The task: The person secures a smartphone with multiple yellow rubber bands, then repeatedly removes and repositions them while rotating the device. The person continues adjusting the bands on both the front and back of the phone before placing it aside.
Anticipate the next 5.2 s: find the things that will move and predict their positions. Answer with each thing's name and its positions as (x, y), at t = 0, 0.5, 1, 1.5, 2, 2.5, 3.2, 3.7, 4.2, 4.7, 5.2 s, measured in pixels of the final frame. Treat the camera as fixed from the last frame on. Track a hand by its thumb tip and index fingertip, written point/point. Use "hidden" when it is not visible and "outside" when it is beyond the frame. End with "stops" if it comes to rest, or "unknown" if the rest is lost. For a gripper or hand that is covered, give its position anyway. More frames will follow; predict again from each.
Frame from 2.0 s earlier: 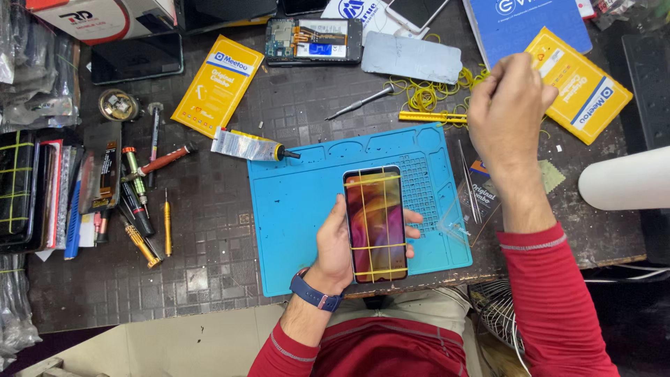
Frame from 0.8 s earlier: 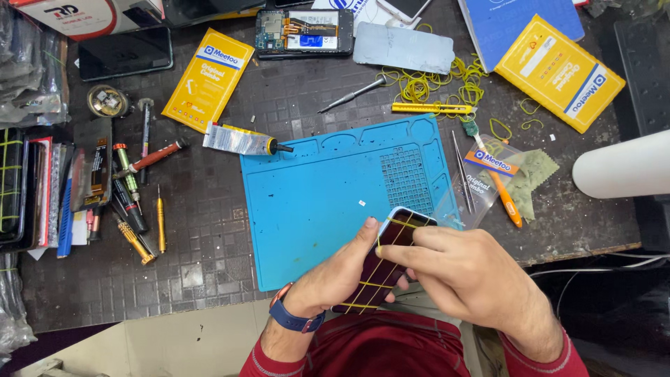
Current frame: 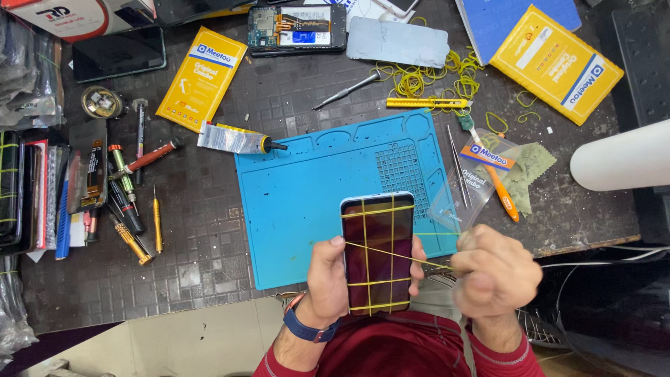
light blue smartphone: (378, 253) (408, 273) (416, 268) (421, 305) (411, 256) (385, 260) (389, 267) (405, 282) (410, 299) (392, 285) (406, 263)
yellow rubber band: (408, 257) (449, 258) (406, 281) (431, 242) (398, 261) (395, 240) (393, 248) (416, 270) (423, 286) (417, 271) (430, 258)
left hand: (340, 233)/(409, 230) (406, 301)/(393, 239) (410, 291)/(400, 253) (407, 330)/(428, 272) (409, 299)/(395, 246) (362, 225)/(419, 227) (358, 235)/(417, 237) (392, 260)/(435, 255) (403, 286)/(443, 292) (396, 271)/(424, 260) (375, 285)/(381, 269)
right hand: (489, 257)/(457, 266) (483, 251)/(460, 238) (414, 282)/(413, 277) (511, 191)/(493, 198) (407, 295)/(396, 271) (438, 252)/(438, 245) (435, 248)/(436, 250) (455, 197)/(427, 211) (400, 234)/(418, 246) (412, 261)/(408, 249) (436, 274)/(445, 257)

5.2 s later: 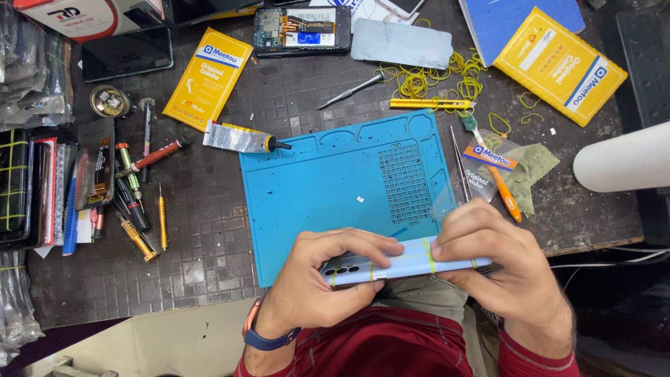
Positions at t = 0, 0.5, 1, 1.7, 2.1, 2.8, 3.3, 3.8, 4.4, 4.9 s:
light blue smartphone: (406, 262) (408, 273) (393, 259) (416, 255) (413, 250) (301, 213) (341, 189) (356, 188) stops
yellow rubber band: (430, 257) (434, 267) (423, 259) (443, 252) (442, 247) (323, 234) (349, 216) (360, 214) stops
left hand: (374, 284)/(381, 267) (376, 296)/(387, 276) (356, 239)/(354, 222) (327, 235)/(363, 217) (308, 230)/(361, 213) (252, 217)/(311, 164) (306, 180)/(364, 166) (324, 180)/(379, 170) (316, 178)/(373, 167) (317, 178)/(375, 167)
right hand: (436, 274)/(444, 256) (434, 292)/(448, 266) (406, 302)/(427, 240) (442, 297)/(466, 215) (440, 292)/(460, 205) (401, 248)/(425, 220) (511, 141)/(511, 131) (464, 120)/(470, 118) (448, 123)/(455, 119) (465, 93)/(472, 92)

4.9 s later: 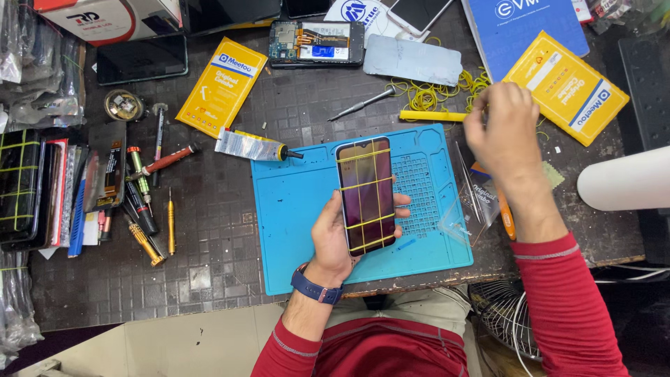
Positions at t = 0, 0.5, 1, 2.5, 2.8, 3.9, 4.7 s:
light blue smartphone: (366, 196) (369, 203) (383, 212) (376, 232) (432, 274) (435, 263) (441, 276)
yellow rubber band: (371, 221) (373, 229) (380, 239) (387, 264) hidden hidden hidden
yellow rubber band: hidden hidden (416, 200) (468, 247) (489, 260) (419, 294) (415, 297)
left hand: (334, 186)/(389, 177) (335, 189)/(396, 182) (348, 192)/(412, 195) (380, 243)/(410, 213) (411, 302)/(437, 250) (426, 300)/(448, 265) (423, 311)/(422, 268)
right hand: (478, 108)/(485, 108) (441, 162)/(434, 178) (418, 194)/(403, 197) (590, 232)/(563, 259) (541, 215)/(506, 187) (460, 307)/(460, 298) (428, 340)/(419, 314)

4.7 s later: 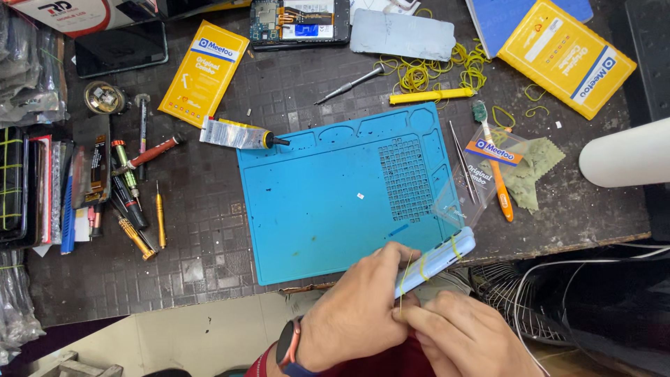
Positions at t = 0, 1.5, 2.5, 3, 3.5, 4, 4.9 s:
light blue smartphone: (429, 265) (407, 217) (386, 206) (385, 203) (384, 201) (386, 201) (388, 209)
yellow rubber band: (402, 288) (400, 235) (387, 207) (386, 205) (384, 206) (386, 205) (387, 213)
left hand: (411, 301)/(410, 257) (431, 260)/(404, 220) (359, 198)/(407, 196) (358, 197)/(399, 197) (353, 200)/(399, 195) (357, 201)/(403, 195) (358, 197)/(415, 196)
right hand: (416, 331)/(405, 306) (402, 295)/(412, 266) (423, 206)/(422, 208) (416, 209)/(418, 204) (417, 211)/(420, 207) (419, 207)/(422, 205) (438, 192)/(451, 160)

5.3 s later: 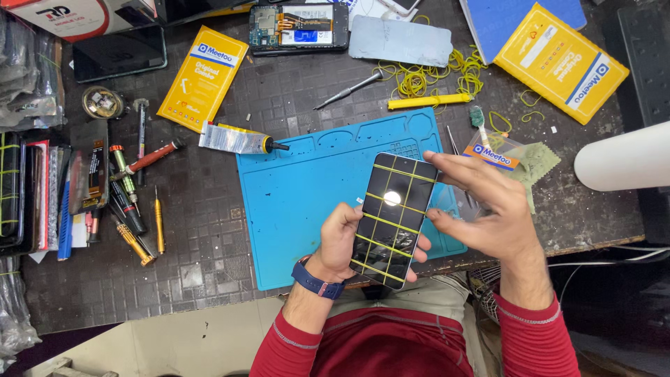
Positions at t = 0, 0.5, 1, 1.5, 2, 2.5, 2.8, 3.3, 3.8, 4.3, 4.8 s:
light blue smartphone: (394, 220) (393, 221) (391, 224) (389, 222) (389, 225) (390, 229) (390, 229) (400, 240) stops
yellow rubber band: (383, 246) (384, 247) (385, 251) (383, 249) (381, 252) (381, 255) (382, 255) (386, 265) stops
yellow rubber band: (392, 224) (392, 225) (389, 231) (387, 229) (387, 231) (388, 235) (388, 235) (395, 248) stops
left hand: (365, 205)/(419, 207) (366, 207)/(419, 211) (362, 209)/(422, 206) (361, 203)/(419, 207) (361, 202)/(422, 208) (363, 202)/(426, 208) (364, 200)/(427, 216) (373, 207)/(433, 227) (380, 209)/(432, 234) stops
right hand: (429, 209)/(436, 157) (432, 208)/(432, 170) (427, 210)/(427, 174) (423, 208)/(424, 170) (431, 205)/(428, 173) (437, 198)/(432, 181) (439, 195)/(434, 183) (380, 167)/(390, 185) (359, 179)/(389, 190) (359, 179)/(389, 186) (359, 187)/(390, 189)

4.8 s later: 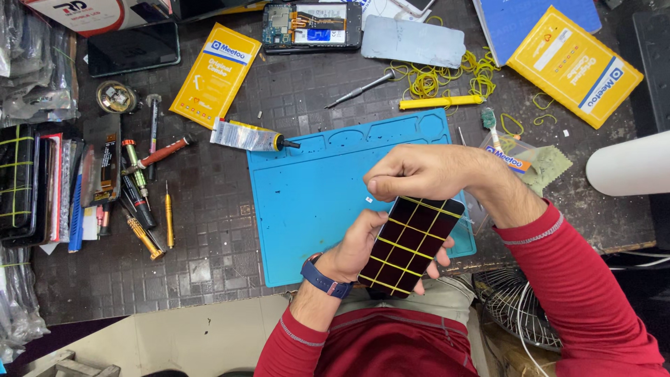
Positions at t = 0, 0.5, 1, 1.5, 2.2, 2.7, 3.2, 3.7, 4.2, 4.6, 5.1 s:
light blue smartphone: (410, 245) (407, 235) (399, 231) (400, 231) (397, 223) (376, 210) (376, 207) (367, 201) (340, 200) stops
yellow rubber band: (396, 267) (397, 261) (392, 257) (393, 259) (392, 249) (381, 237) (381, 232) (377, 225) (357, 217) stops
yellow rubber band: (405, 249) (404, 243) (397, 237) (398, 239) (396, 229) (377, 214) (377, 209) (368, 203) (340, 201) stops
left hand: (393, 209)/(444, 239) (382, 201)/(440, 224) (371, 199)/(432, 202) (373, 199)/(433, 208) (370, 195)/(432, 200) (337, 191)/(395, 177) (341, 190)/(400, 182) (329, 189)/(383, 171) (304, 202)/(339, 162) (305, 199)/(348, 163) (307, 199)/(348, 164)
right hand: (371, 188)/(402, 192) (389, 158)/(391, 170) (449, 201)/(437, 175) (447, 204)/(441, 186) (444, 188)/(438, 172) (426, 244)/(422, 229) (410, 260)/(415, 229) (404, 250)/(419, 223) (380, 249)/(397, 232) stops

